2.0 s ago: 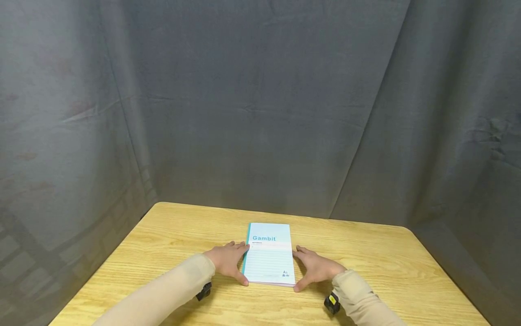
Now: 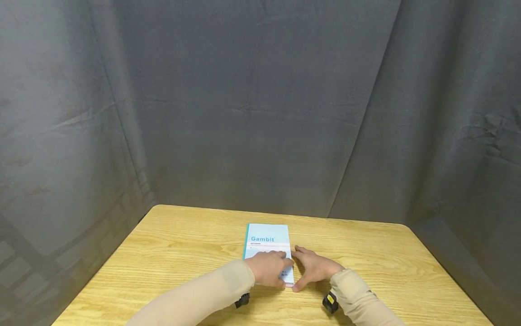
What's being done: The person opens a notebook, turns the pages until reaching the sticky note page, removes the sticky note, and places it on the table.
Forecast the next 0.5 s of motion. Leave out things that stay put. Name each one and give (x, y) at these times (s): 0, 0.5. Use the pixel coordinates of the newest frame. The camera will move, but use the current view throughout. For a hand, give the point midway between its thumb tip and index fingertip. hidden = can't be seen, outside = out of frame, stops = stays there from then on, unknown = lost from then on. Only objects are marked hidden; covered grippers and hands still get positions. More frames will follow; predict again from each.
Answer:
left hand: (294, 280) (292, 269)

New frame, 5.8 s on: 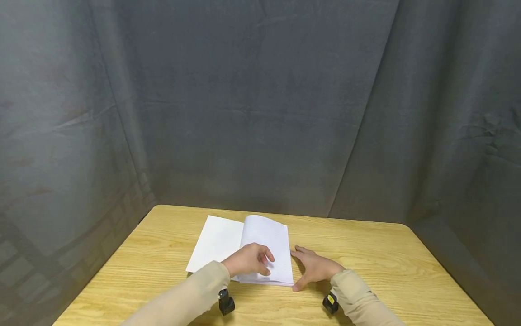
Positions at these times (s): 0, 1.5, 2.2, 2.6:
light blue Gambit notebook: (241, 244) (242, 247) (242, 243) (262, 253)
left hand: (273, 273) (273, 277) (270, 272) (261, 256)

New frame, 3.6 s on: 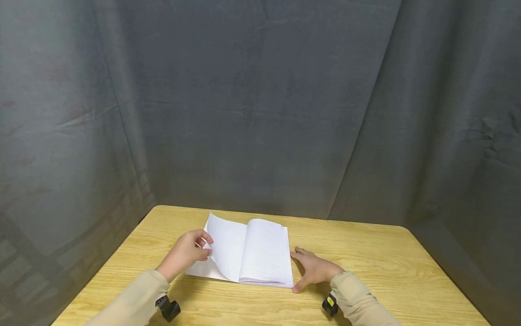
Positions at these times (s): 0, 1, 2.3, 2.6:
left hand: (211, 252) (197, 277) (198, 268) (220, 241)

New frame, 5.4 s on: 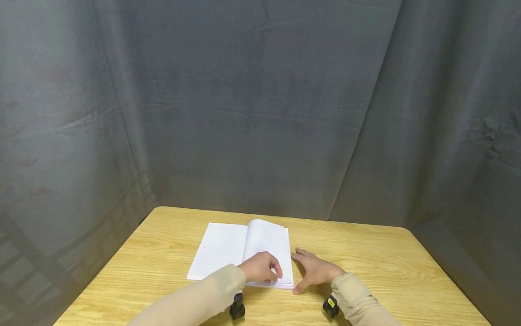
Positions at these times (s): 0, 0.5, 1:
light blue Gambit notebook: (243, 253) (242, 250) (258, 258)
left hand: (279, 283) (278, 277) (266, 250)

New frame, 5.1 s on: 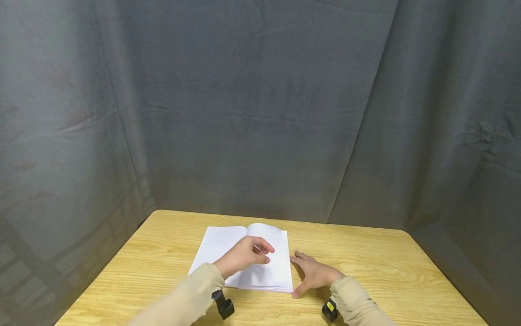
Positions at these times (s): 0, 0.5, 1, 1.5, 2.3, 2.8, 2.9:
light blue Gambit notebook: (243, 235) (243, 235) (242, 256) (244, 256) (244, 253) (257, 259) (252, 258)
left hand: (273, 261) (283, 286) (282, 288) (282, 280) (278, 277) (256, 257) (249, 254)

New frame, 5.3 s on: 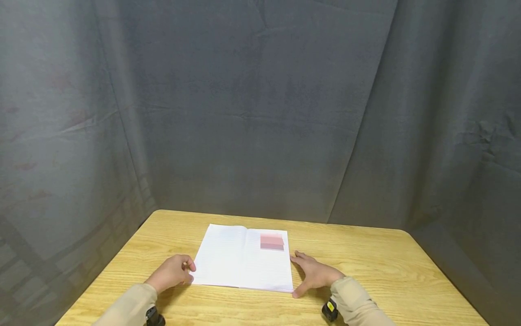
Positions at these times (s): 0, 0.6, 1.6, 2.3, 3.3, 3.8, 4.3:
right hand: (294, 277) (294, 277) (287, 248) stops

